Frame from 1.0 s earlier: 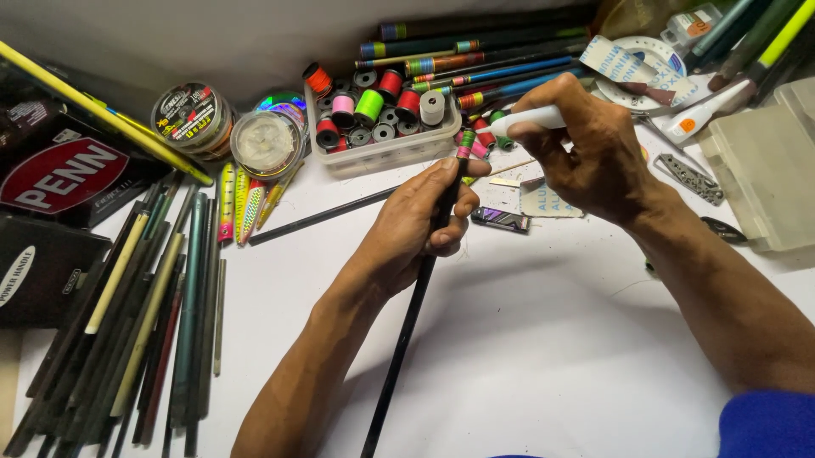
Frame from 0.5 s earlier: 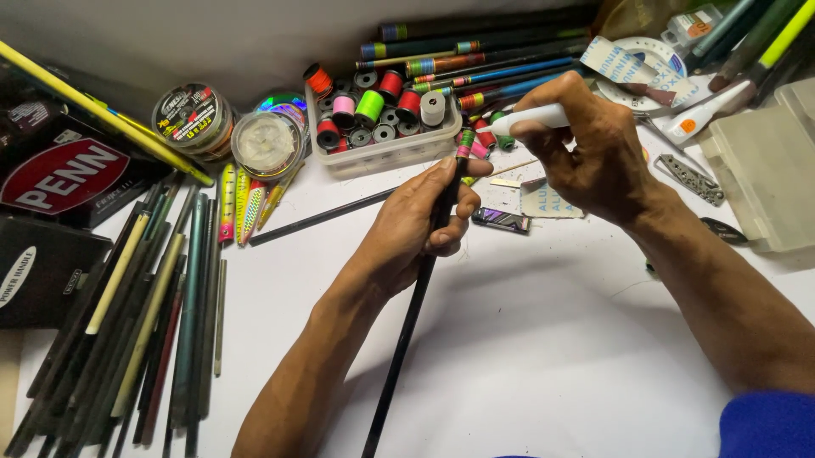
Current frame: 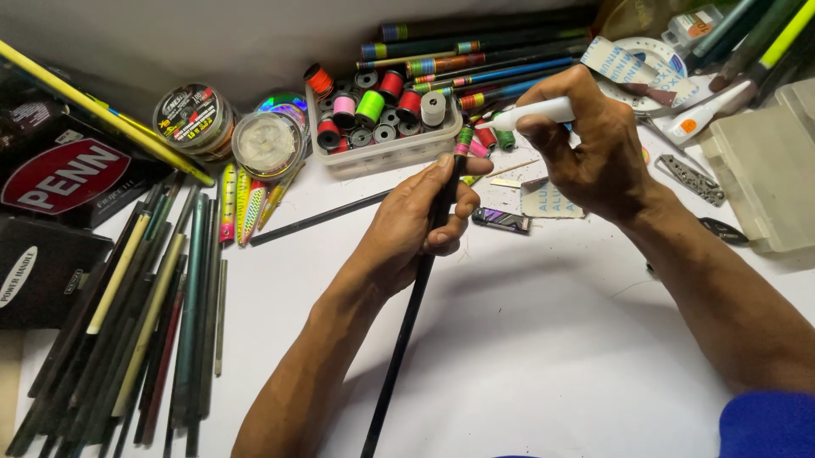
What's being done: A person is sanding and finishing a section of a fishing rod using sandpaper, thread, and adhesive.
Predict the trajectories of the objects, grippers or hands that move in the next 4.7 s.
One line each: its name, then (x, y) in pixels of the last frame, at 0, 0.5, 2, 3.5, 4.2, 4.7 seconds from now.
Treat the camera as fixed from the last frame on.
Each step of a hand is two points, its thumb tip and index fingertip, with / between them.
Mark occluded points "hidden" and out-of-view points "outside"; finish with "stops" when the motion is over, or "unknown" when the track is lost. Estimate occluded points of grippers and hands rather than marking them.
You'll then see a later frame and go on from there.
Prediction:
black rod section with green and pink thread wrap: (418, 293) (416, 292) (409, 300) (421, 253) (417, 247) (470, 165)
small white glue bottle: (534, 114) (534, 115) (524, 117) (689, 101) (706, 77) (709, 86)
left hand: (451, 155)/(489, 165) (448, 155)/(488, 164) (466, 168)/(462, 175) (384, 139)/(388, 113) (368, 136)/(374, 112) (375, 69)/(376, 56)
right hand: (528, 125)/(530, 106) (529, 124)/(529, 108) (519, 128)/(519, 113) (685, 107)/(700, 80) (709, 72)/(723, 60) (541, 191)/(531, 155)

